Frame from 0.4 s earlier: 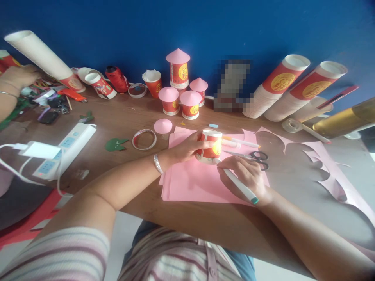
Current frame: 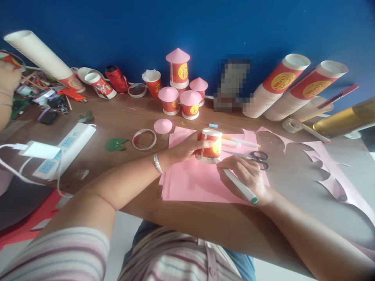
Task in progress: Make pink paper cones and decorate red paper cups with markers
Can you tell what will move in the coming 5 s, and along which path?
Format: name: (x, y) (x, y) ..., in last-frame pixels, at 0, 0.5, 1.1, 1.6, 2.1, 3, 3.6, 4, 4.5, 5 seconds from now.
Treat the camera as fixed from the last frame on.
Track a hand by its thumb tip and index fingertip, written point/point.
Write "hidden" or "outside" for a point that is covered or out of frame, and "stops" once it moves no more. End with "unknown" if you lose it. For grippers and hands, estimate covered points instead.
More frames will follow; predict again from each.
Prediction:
white marker with teal end: (240, 186) (242, 184) (242, 186) (240, 187) (241, 188) (234, 190) (233, 190) (239, 189) (237, 188) (238, 185)
right hand: (222, 165)/(219, 170) (225, 162)/(222, 168) (226, 164)/(223, 172) (223, 167)/(219, 172) (223, 167)/(219, 173) (216, 171)/(214, 172) (216, 172)/(212, 173) (221, 169)/(218, 172) stops

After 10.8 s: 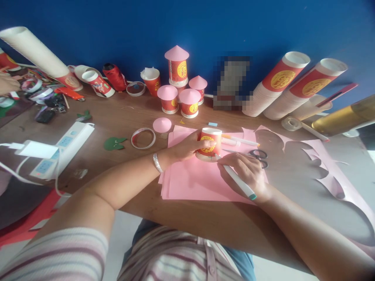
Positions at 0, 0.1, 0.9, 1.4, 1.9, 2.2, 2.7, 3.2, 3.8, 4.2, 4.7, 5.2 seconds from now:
white marker with teal end: (239, 182) (239, 182) (239, 183) (239, 183) (238, 184) (237, 184) (244, 190) (236, 162) (230, 166) (229, 170) stops
left hand: (219, 144)/(219, 141) (219, 144)/(219, 140) (219, 142)/(220, 139) (218, 142)/(218, 139) (218, 142)/(218, 139) (218, 142)/(218, 138) (218, 142)/(218, 138) (210, 134)/(219, 134) (214, 138)/(220, 136) (212, 137)/(216, 136) (213, 138)/(218, 137) (212, 135)/(217, 133)
right hand: (223, 162)/(220, 165) (223, 162)/(219, 166) (222, 163)/(219, 167) (225, 162)/(222, 168) (225, 163)/(221, 170) (223, 164)/(217, 169) (223, 166)/(215, 168) (224, 156)/(220, 154) (222, 158)/(220, 159) (221, 162)/(218, 163) (222, 160)/(217, 159) (223, 161)/(218, 160)

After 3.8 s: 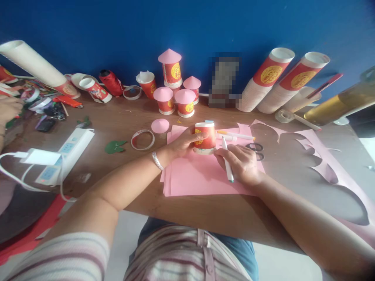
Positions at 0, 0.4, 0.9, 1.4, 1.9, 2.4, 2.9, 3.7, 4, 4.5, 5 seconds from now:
white marker with teal end: (227, 160) (226, 164) (226, 162) (225, 163) (225, 158) (227, 154) (226, 154) (225, 161) (221, 164) (239, 171) (254, 137)
left hand: (209, 134)/(215, 132) (207, 133)/(212, 133) (209, 134)/(214, 134) (207, 131)/(213, 130) (210, 134)/(214, 132) (206, 138)/(213, 131) (198, 128)/(208, 124) (200, 129)/(212, 127) (211, 135)/(216, 135) (207, 132)/(215, 132) (196, 128)/(210, 128)
right hand: (219, 153)/(217, 154) (218, 157)/(215, 158) (220, 155)/(215, 155) (220, 155)/(215, 155) (219, 153)/(216, 151) (219, 150)/(219, 145) (219, 148)/(218, 146) (217, 153)/(217, 154) (220, 155)/(215, 158) (222, 157)/(218, 148) (242, 128)/(243, 137)

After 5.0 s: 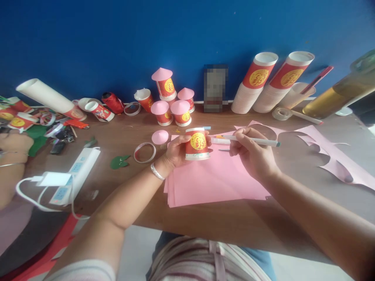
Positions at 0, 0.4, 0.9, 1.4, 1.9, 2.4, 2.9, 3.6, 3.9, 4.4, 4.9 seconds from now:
red paper cup with white band: (197, 145) (206, 154) (214, 164) stops
white marker with teal end: (249, 140) (253, 138) (252, 132) (256, 128) (246, 127) (239, 134) (236, 133) (247, 126) (246, 126) (232, 134) (224, 140)
light blue marker cap: (207, 128) (207, 128) (210, 127) (209, 125) (208, 124) (217, 130) (220, 131) (231, 119) (231, 120) (217, 130) (211, 137)
left hand: (192, 137)/(207, 135) (210, 163)/(217, 145) (210, 138)/(211, 131) (223, 135)/(221, 138) (203, 128)/(204, 132) (211, 128)/(213, 129) (219, 130)/(219, 129) (205, 105)/(217, 93) (206, 102)/(219, 89) (214, 137)/(217, 124) (211, 142)/(216, 137)
right hand: (235, 133)/(238, 142) (249, 130)/(238, 136) (247, 128)/(243, 131) (254, 123)/(255, 127) (247, 126)/(244, 128) (239, 132)/(236, 134) (242, 127)/(239, 135) (249, 121)/(247, 132) (248, 122)/(247, 132) (238, 130)/(234, 136) (232, 139)/(229, 140)

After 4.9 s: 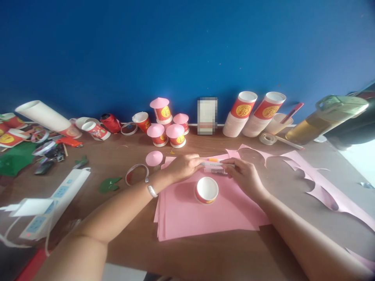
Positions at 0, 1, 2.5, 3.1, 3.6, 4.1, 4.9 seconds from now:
white marker with teal end: (217, 165) (207, 176) stops
light blue marker cap: (204, 163) (193, 176) stops
white marker with orange end: (223, 160) (223, 160) (223, 160) (223, 160) (218, 157) (222, 150) (226, 161)
orange marker cap: (213, 160) (213, 160) (213, 160) (213, 160) (205, 155) (202, 152) (191, 164)
white glue stick: (215, 171) (215, 171) (213, 163) (206, 168) stops
left hand: (205, 166)/(210, 160) (196, 175)/(194, 174) (205, 164)/(208, 156) (202, 166)/(202, 163) (204, 158)/(204, 154) (199, 150)/(194, 158) (192, 166)/(191, 168)
right hand: (224, 164)/(221, 165) (223, 167)/(216, 161) (221, 162)/(216, 161) (226, 161)/(224, 162) (216, 159)/(214, 159) (227, 150)/(224, 151) (221, 169)/(218, 166)

